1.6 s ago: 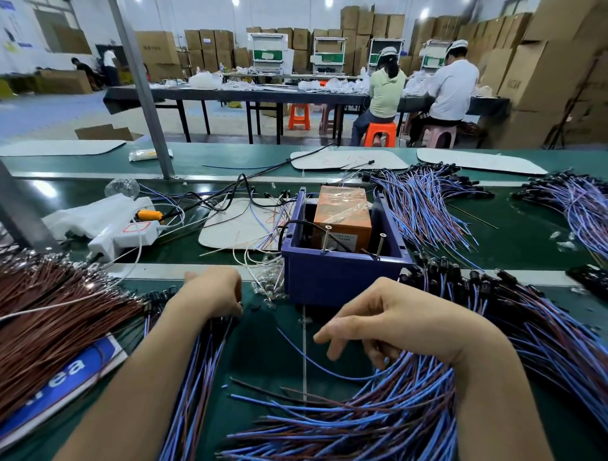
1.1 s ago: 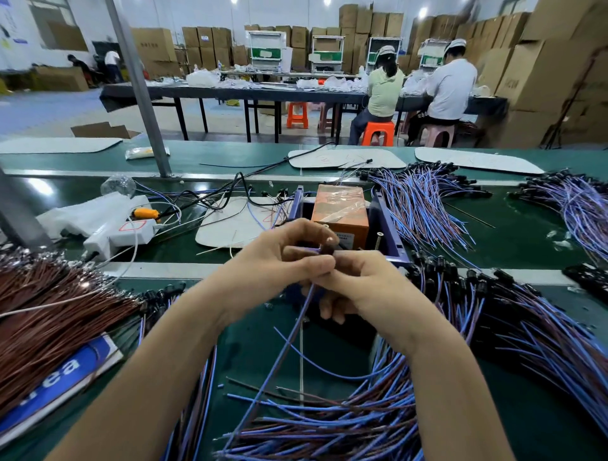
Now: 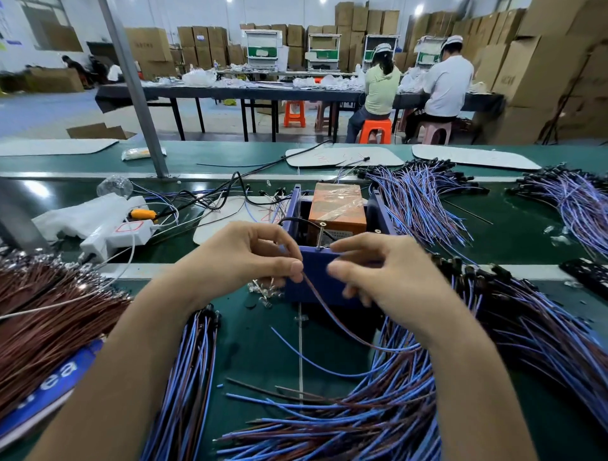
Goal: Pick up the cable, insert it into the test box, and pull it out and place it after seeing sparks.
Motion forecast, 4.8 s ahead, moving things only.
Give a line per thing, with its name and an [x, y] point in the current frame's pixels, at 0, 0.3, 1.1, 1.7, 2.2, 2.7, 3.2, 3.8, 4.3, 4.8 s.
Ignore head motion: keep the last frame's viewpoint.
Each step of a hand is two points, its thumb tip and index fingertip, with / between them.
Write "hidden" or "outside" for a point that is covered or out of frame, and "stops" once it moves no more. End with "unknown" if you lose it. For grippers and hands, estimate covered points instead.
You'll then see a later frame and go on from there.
blue and brown cable with black socket: hidden hidden hidden hidden hidden hidden [202, 368] [241, 373] [379, 269] [351, 285]
left hand: [302, 270]/[299, 264] [319, 258]/[323, 255] [320, 259]/[329, 268] [324, 255]/[333, 263] [224, 308]/[223, 300] [215, 299]/[229, 290] [249, 293]/[251, 278] [285, 315]/[298, 297] [321, 282]/[338, 287] [312, 282]/[322, 293]
right hand: [326, 269]/[326, 253] [321, 267]/[321, 270] [380, 278]/[373, 289] [331, 286]/[323, 295] [311, 321]/[314, 341] [312, 316]/[311, 337] [277, 313]/[274, 319] [282, 288]/[288, 280] [457, 247]/[436, 245] [349, 240]/[334, 217]

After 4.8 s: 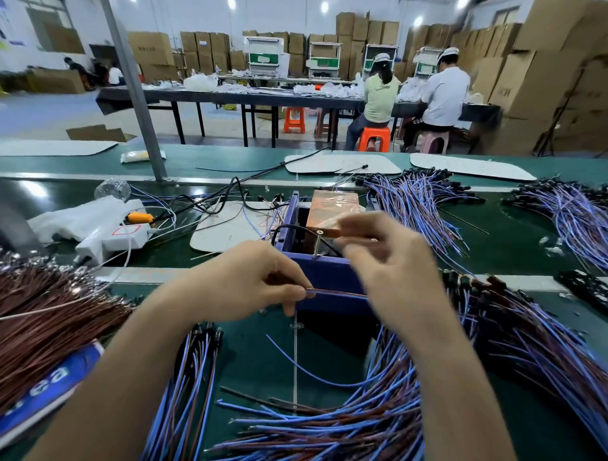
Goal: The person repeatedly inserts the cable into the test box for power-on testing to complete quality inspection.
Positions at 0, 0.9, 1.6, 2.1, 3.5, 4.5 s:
blue and brown cable with black socket: [347, 295] [350, 314] [365, 353] [369, 354] [327, 345] [332, 361]
left hand: [308, 291]/[318, 302] [317, 241]/[314, 235] [319, 269]/[323, 275] [321, 267]/[323, 273] [251, 300]/[251, 287] [238, 324]/[254, 310]
right hand: [345, 249]/[331, 226] [316, 268]/[314, 266] [370, 284]/[365, 300] [372, 286]/[367, 301] [444, 300]/[423, 314] [420, 279]/[401, 287]

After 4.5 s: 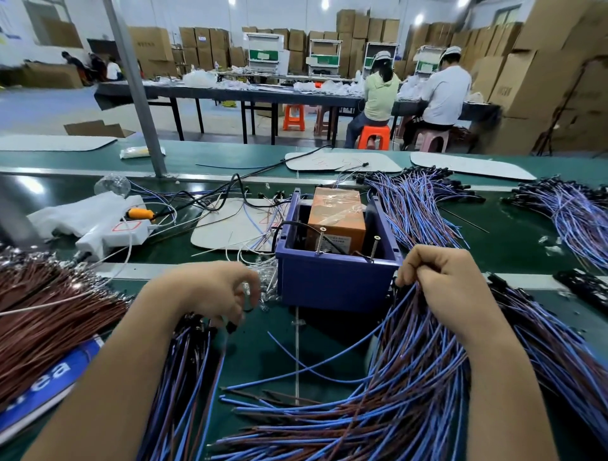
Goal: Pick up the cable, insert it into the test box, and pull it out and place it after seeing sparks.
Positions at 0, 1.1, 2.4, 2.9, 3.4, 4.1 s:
blue and brown cable with black socket: [334, 357] [319, 355] stops
blue and brown cable with black socket: [217, 382] [367, 343] [351, 273] [366, 314] [358, 320] [357, 315]
left hand: [240, 320]/[256, 306] [381, 314]/[384, 273] [311, 265]/[315, 265] [342, 258]/[335, 251] [331, 260]/[337, 275] [322, 256]/[329, 269]
right hand: [423, 276]/[404, 284] [436, 235]/[428, 245] [349, 246]/[352, 252] [342, 268]/[339, 276] [368, 290]/[361, 299] [366, 291]/[359, 301]

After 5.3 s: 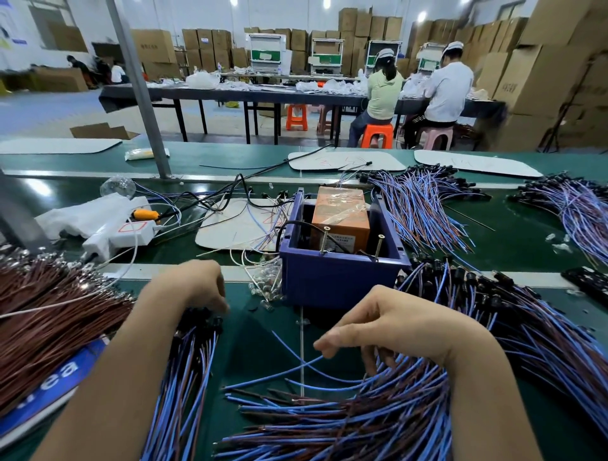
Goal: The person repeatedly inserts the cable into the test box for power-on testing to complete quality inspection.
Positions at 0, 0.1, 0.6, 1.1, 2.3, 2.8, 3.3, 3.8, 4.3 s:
blue and brown cable with black socket: hidden hidden [210, 387] [245, 353] [370, 301] [324, 274] [359, 321] [370, 321] [365, 321]
left hand: [229, 312]/[222, 301] [230, 320]/[223, 306] [235, 339]/[244, 316] [289, 249]/[292, 243] [302, 292]/[318, 301] [320, 283]/[329, 267] [340, 265]/[343, 264] [312, 263]/[318, 275] [305, 272]/[313, 283]
right hand: [322, 334]/[313, 348] [324, 331]/[313, 343] [328, 323]/[309, 322] [326, 278]/[309, 272] [415, 276]/[413, 306] [319, 278]/[320, 277] [334, 277]/[342, 282] [372, 286]/[375, 296] [367, 290]/[369, 299]

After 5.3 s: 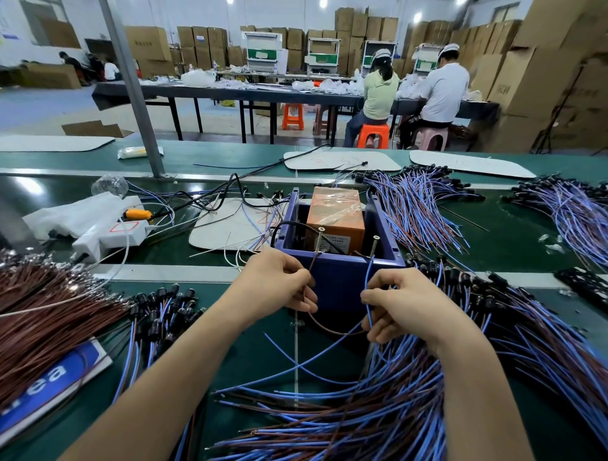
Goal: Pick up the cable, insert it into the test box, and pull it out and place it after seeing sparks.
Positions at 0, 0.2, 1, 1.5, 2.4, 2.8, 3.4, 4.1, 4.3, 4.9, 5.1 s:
left hand: [302, 280]/[313, 291] [302, 280]/[313, 291] [305, 279]/[316, 293] [310, 277]/[319, 293] [313, 261]/[319, 277] [306, 250]/[307, 270] [314, 247]/[305, 272] [316, 255]/[308, 263] [317, 258]/[308, 265] [317, 252]/[312, 265] [318, 248]/[317, 266]

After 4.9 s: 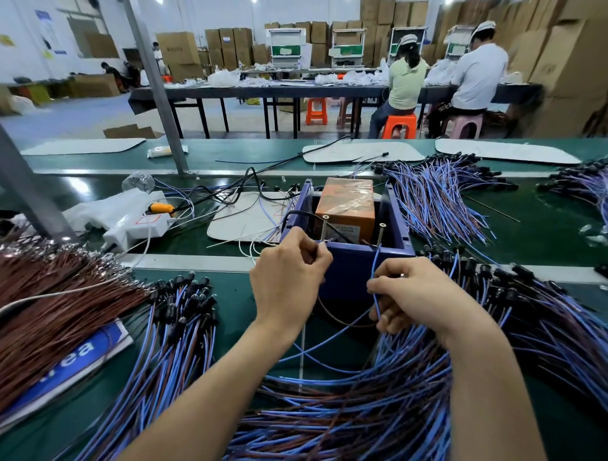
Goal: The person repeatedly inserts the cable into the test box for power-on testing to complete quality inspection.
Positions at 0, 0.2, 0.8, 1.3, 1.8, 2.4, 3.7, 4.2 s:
blue and brown cable with black socket: hidden hidden hidden hidden hidden hidden [401, 293] [378, 321]
left hand: [321, 240]/[317, 254] [323, 237]/[320, 254] [324, 239]/[322, 258] [316, 238]/[320, 255] [317, 237]/[321, 256] [316, 404]/[323, 408] [314, 272]/[325, 284] [308, 247]/[310, 246]
right hand: [371, 285]/[371, 292] [370, 285]/[370, 293] [371, 284]/[368, 292] [371, 285]/[370, 293] [371, 284]/[368, 293] [341, 343]/[336, 350] [481, 243]/[471, 231] [431, 233]/[457, 260]

